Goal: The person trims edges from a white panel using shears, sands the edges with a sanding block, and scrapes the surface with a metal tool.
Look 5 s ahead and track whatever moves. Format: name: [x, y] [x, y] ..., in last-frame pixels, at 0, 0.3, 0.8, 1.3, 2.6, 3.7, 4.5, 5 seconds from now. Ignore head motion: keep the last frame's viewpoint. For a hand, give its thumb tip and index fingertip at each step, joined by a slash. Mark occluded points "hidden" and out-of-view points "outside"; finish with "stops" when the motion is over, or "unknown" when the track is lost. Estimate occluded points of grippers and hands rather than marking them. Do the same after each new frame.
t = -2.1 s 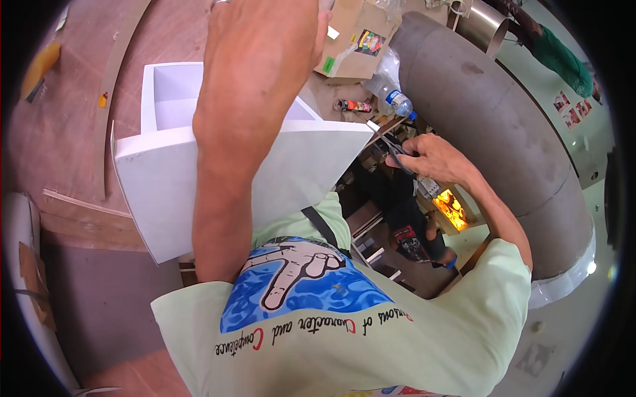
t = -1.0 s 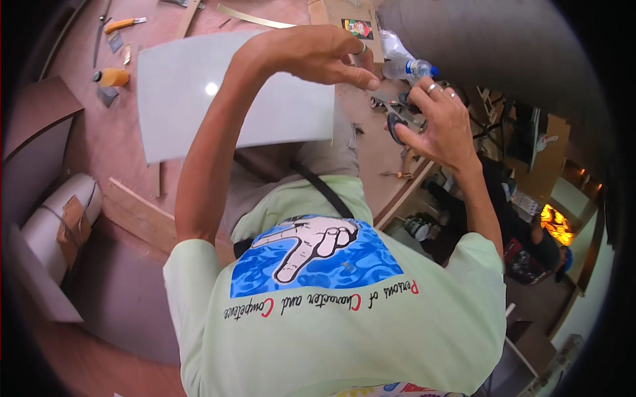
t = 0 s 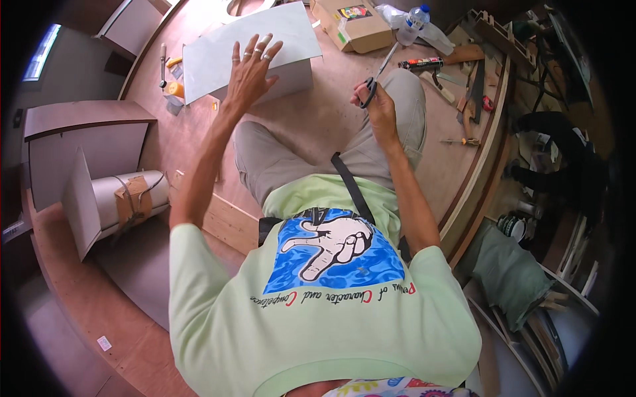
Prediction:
white drawer with front panel: [253, 58] [249, 56] [250, 45] [255, 46] [249, 45] [253, 44] [252, 43] [247, 40]
black-handled scissors: [376, 79] [366, 78] [320, 35] [312, 16] [311, 5] [312, 7] stops
left hand: [275, 68]/[282, 42] [256, 55]/[279, 30] [250, 17]/outside [260, 14]/[269, 7] [253, 9]/[268, 1] [259, 8]/outside [259, 9]/outside [249, 9]/outside
right hand: [359, 89]/[356, 91] [351, 84]/[351, 89] [309, 47]/[314, 48] [298, 24]/[314, 22] [297, 10]/[311, 9] [300, 12]/[313, 12] [302, 10]/[312, 12] [308, 15]/[312, 16]

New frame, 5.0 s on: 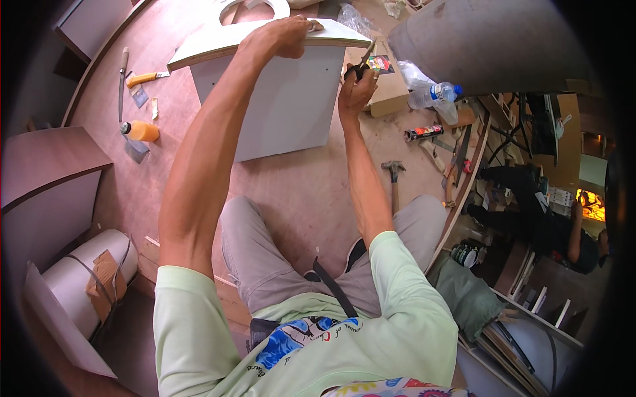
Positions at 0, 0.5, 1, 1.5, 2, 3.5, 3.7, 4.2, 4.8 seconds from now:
white drawer with front panel: [273, 87] [276, 94] [275, 120] [270, 138] stops
black-handled scissors: [362, 65] [371, 117] [395, 127] [385, 153] [416, 171] hidden hidden hidden hidden
yellow utility knife: [146, 77] [146, 77] [146, 77] [146, 77] [146, 77] [146, 77] [146, 77] [146, 77] [129, 87]
left hand: [287, 39]/[323, 25] [286, 66]/[320, 46] [286, 140]/[330, 108] [403, 180]/[420, 153] [434, 170]/[431, 159] [118, 83]/[116, 81] [102, 114]/[103, 115] [129, 93]/[128, 86] [119, 92]/[117, 96]
right hand: [351, 69]/[355, 73] [361, 119]/[369, 129] [391, 146]/[405, 144] [395, 181]/[410, 171] [413, 191]/[422, 189] [387, 186]/[392, 185] [409, 125]/[410, 122] [269, 121]/[269, 104] [270, 124]/[275, 115]

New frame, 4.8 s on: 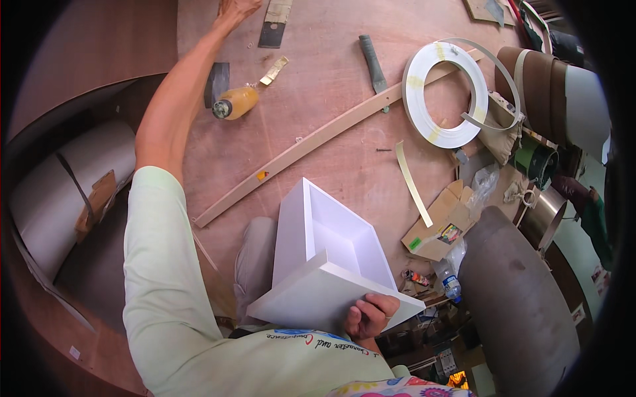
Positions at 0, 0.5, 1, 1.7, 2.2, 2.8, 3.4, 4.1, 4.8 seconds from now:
yellow utility knife: [270, 7] outside [140, 112] [196, 248] outside [402, 353] [407, 346] [400, 345] [400, 351]
metal file with wooden handle: hidden hidden [171, 70] [221, 201] [230, 246] stops
left hand: outside outside [160, 99]/[161, 99] [199, 224]/[205, 217] [311, 393]/[332, 377] [379, 306]/[389, 292] [362, 284]/[371, 278] [362, 281]/[371, 275] [361, 280]/[372, 273]
right hand: [351, 307]/[359, 303] [350, 305]/[358, 302] [352, 291]/[360, 291] [325, 343]/[336, 348] [306, 377]/[305, 370] [409, 323]/[402, 311] [405, 316]/[408, 304] [405, 317]/[399, 307] [398, 325]/[400, 313]

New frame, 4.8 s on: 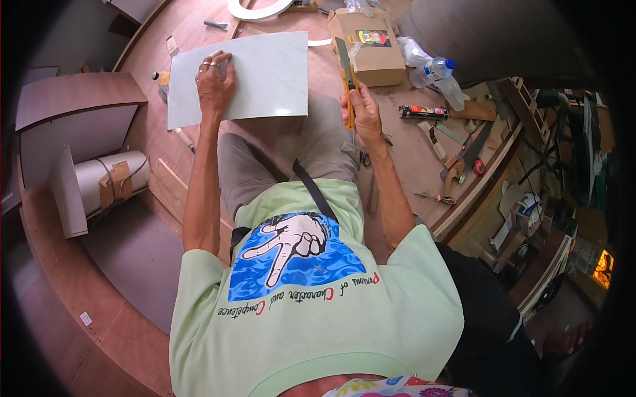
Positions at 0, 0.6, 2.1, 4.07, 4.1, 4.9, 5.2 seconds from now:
yellow utility knife: [347, 81] [344, 86] [303, 90] [279, 125] [277, 125] [267, 118] [266, 122]
left hand: [228, 64]/[228, 54] [229, 63]/[228, 53] [306, 114]/[321, 100] [271, 133]/[295, 114] [269, 134]/[293, 114] [266, 120]/[289, 112] [265, 125]/[287, 119]
right hand: [353, 91]/[343, 83] [351, 86]/[337, 90] [321, 121]/[313, 109] [296, 144]/[276, 139] [295, 146]/[275, 141] [290, 139]/[278, 127] [287, 141]/[279, 129]

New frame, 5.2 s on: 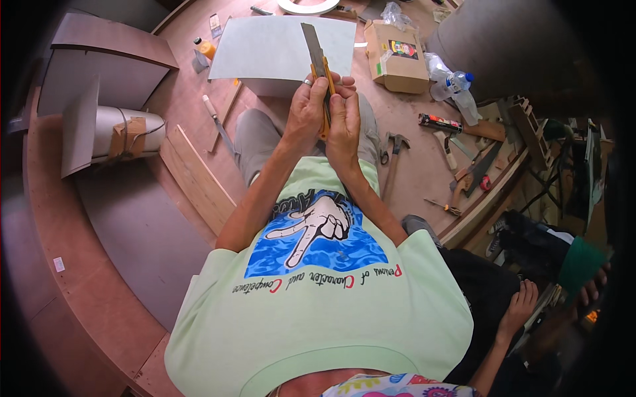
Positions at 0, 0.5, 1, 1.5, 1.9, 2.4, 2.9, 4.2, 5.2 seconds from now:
yellow utility knife: [320, 76] [301, 74] [339, 101] [331, 114] [328, 119] [325, 122] [323, 123] [355, 83] [374, 41]
claw hammer: [396, 154] [396, 154] [396, 151] [409, 114] [360, 104] [371, 91] [361, 107] hidden [402, 173]
left hand: [321, 76]/[339, 79] [296, 81]/[321, 75] [328, 94]/[352, 103] [324, 106]/[341, 114] [326, 104]/[339, 114] [323, 111]/[334, 123] [323, 106]/[334, 117] [351, 78]/[359, 78] [295, 41]/[295, 39]
right hand: [336, 96]/[328, 87] [348, 103]/[338, 97] [389, 156]/[398, 156] [410, 134]/[416, 120] [377, 120]/[372, 99] [388, 112]/[384, 88] [380, 127]/[376, 105] [386, 91]/[380, 83] [372, 39]/[372, 51]

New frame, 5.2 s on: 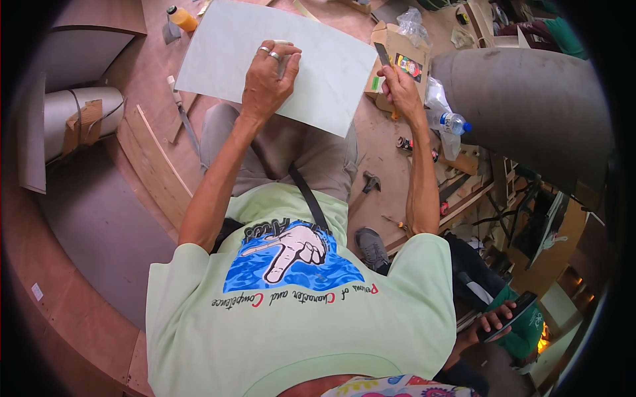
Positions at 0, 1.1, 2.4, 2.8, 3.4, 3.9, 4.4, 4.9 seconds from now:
yellow utility knife: [389, 74] hidden [358, 142] stops
metal file with wooden handle: [186, 119] [186, 119] [320, 71] [370, 49] [368, 61] [364, 59] [358, 54] [362, 73]
left hand: [294, 54]/[294, 51] [191, 120]/[187, 124] [317, 80]/[335, 73] [355, 45]/[378, 26] [356, 48]/[377, 33] [353, 45]/[371, 33] [350, 39]/[364, 28] [350, 57]/[371, 45]
right hand: [386, 66]/[379, 77] [368, 152]/[370, 149] [358, 93]/[353, 98] [390, 80]/[385, 87] [391, 83]/[390, 89] [386, 81]/[388, 90] [381, 75]/[379, 83] [381, 94]/[382, 103]

